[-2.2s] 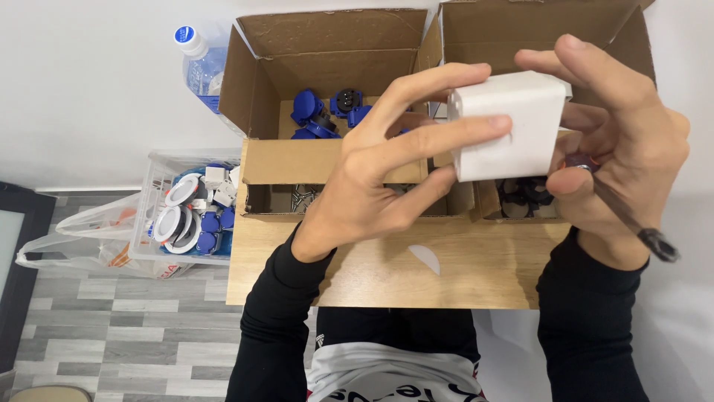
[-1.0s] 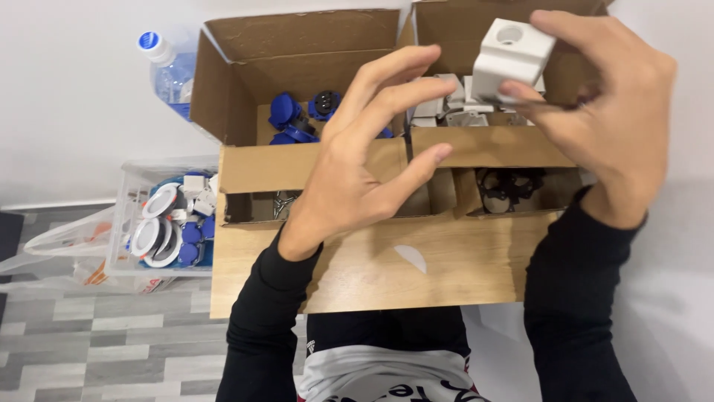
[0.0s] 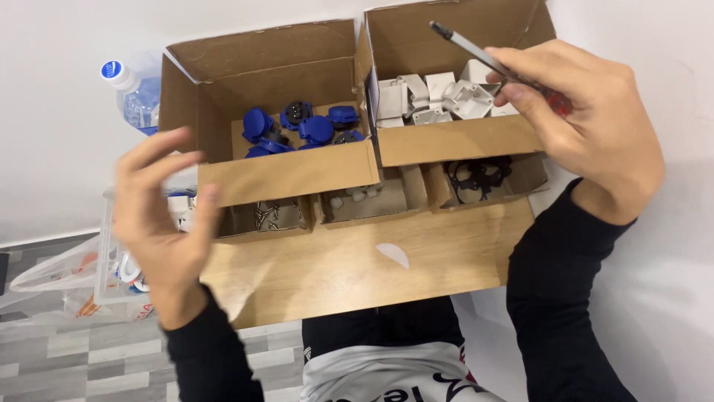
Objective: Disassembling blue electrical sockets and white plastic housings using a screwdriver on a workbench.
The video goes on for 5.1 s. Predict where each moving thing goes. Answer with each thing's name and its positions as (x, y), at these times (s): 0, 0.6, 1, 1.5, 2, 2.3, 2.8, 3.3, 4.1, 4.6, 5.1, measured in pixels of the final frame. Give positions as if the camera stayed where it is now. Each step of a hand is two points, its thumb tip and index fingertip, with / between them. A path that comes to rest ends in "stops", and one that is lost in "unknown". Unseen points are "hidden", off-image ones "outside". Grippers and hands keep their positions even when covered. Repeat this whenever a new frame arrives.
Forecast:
orange-handled screwdriver: (524, 82) (434, 244) (460, 230) (464, 227) (469, 231) stops
white housing with blue socket: hidden hidden hidden hidden (167, 261) (236, 271) (377, 269) stops
small white cable gland: hidden hidden hidden hidden hidden (266, 292) (368, 266) (365, 268) (364, 266) (364, 265) hidden
left hand: (211, 176)/(198, 159) (213, 232)/(193, 220) (214, 232)/(195, 222) (206, 239)/(189, 230) (166, 265)/(140, 251) (233, 291)/(204, 256) (372, 290)/(374, 257) (371, 274)/(371, 260) (373, 272)/(366, 257) (373, 272)/(380, 262) (376, 274)/(388, 265)
right hand: (511, 85)/(490, 56) (434, 242)/(409, 240) (451, 231)/(433, 228) (455, 228)/(435, 224) (457, 234)/(442, 225) (440, 242)/(440, 234) (381, 285)/(375, 251) stops

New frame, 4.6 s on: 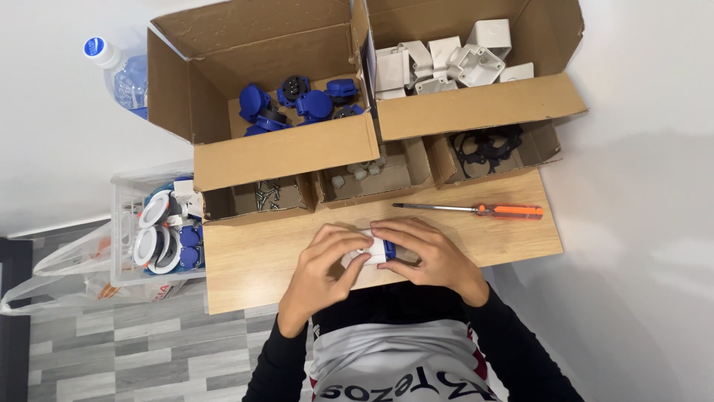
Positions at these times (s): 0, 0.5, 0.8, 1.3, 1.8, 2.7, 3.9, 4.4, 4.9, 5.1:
small white cable gland: (361, 248) hidden hidden hidden (359, 244) (329, 236) (314, 235) (317, 245) (324, 225) (313, 232)
left hand: (370, 255)/(377, 245) (374, 257)/(385, 247) (376, 252)/(379, 239) (368, 256)/(378, 249) (363, 245)/(363, 244) (337, 239)/(333, 237) (301, 234)/(315, 230) (316, 243)/(323, 231) (327, 231)/(329, 228) (296, 225)/(324, 220)

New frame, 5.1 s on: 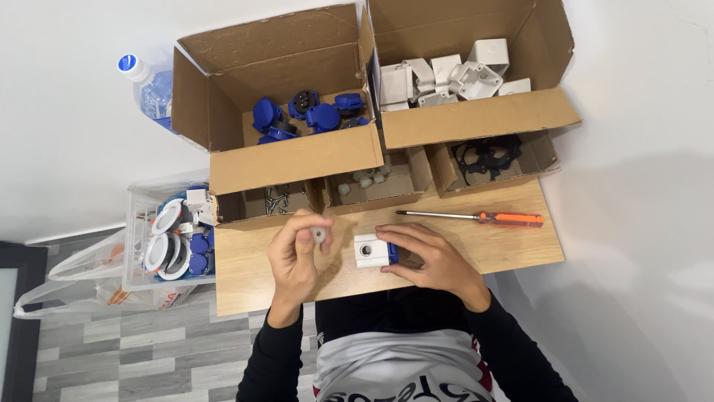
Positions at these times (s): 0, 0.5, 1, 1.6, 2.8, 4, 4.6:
orange-handled screwdriver: (474, 217) (474, 217) (474, 217) (474, 217) (472, 225) (474, 256) (470, 258)
white housing with blue socket: (376, 250) (375, 251) (376, 252) (375, 253) (369, 255) (356, 246) (356, 247)
small white cable gland: (319, 234) (316, 227) (312, 220) (332, 185) hidden hidden hidden
left hand: (304, 228)/(330, 224) (333, 228)/(309, 231) (318, 220)/(314, 215) (341, 197)/(341, 199) (390, 269)/(376, 241) (378, 259)/(364, 233) (377, 261)/(363, 234)
right hand: (383, 269)/(376, 235) (383, 269)/(376, 236) (383, 270)/(377, 236) (382, 269)/(375, 237) (499, 236)/(501, 220) (517, 261)/(515, 247) (506, 263)/(507, 248)

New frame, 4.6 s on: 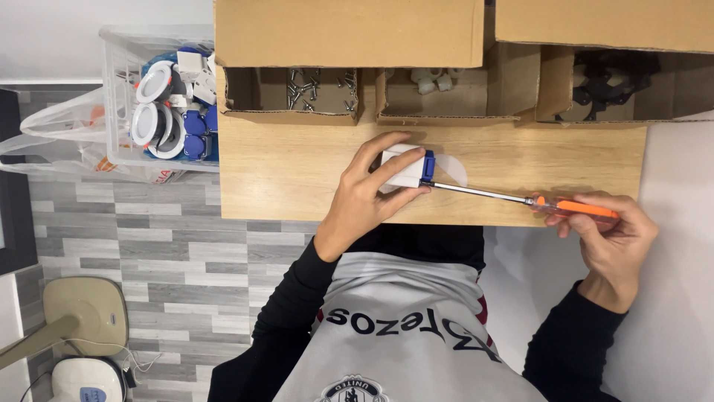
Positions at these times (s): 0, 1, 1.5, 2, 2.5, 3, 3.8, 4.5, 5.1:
right hand: (572, 215)/(581, 199) (566, 217)/(576, 200) (566, 220)/(582, 203) (563, 217)/(581, 203) (558, 218)/(582, 201) (562, 217)/(580, 203) (582, 200)/(571, 195) stops

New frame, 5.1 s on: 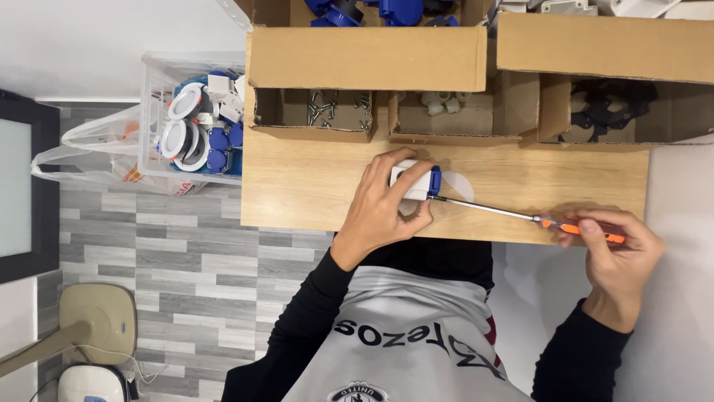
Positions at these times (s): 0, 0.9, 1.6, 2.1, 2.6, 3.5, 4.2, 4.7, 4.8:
orange-handled screwdriver: (534, 219) (537, 218) (549, 221) (571, 213) (572, 211) (550, 221) (531, 220) (524, 226) (524, 225)
white housing with blue socket: (415, 181) (415, 184) (416, 180) (415, 186) (416, 189) (417, 191) (414, 194) stops
small metal screw: (434, 198) (433, 198) (435, 199) (330, 107) hidden hidden hidden hidden hidden
left hand: (426, 199)/(430, 164) (429, 199)/(428, 167) (431, 203)/(431, 195) (333, 109)/(323, 116) (435, 217)/(424, 170) (423, 208)/(427, 190) stops
right hand: (583, 219)/(581, 216) (571, 234)/(585, 229) (586, 242)/(600, 239) (611, 240)/(628, 229) (629, 227)/(637, 218) (604, 235)/(615, 225) (584, 231)/(594, 221) (572, 223)/(568, 228) (568, 230)/(568, 225)

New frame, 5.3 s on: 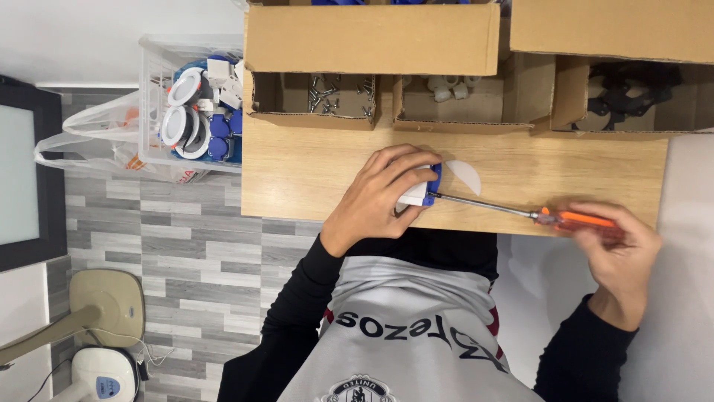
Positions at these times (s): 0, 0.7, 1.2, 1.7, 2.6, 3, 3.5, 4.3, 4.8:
right hand: (571, 230)/(577, 206) (584, 213)/(574, 211) (590, 210)/(575, 206) (586, 210)/(577, 205) (571, 231)/(589, 210) (576, 227)/(587, 214) (577, 227)/(586, 214) (573, 228)/(589, 207) (571, 232)/(591, 213)

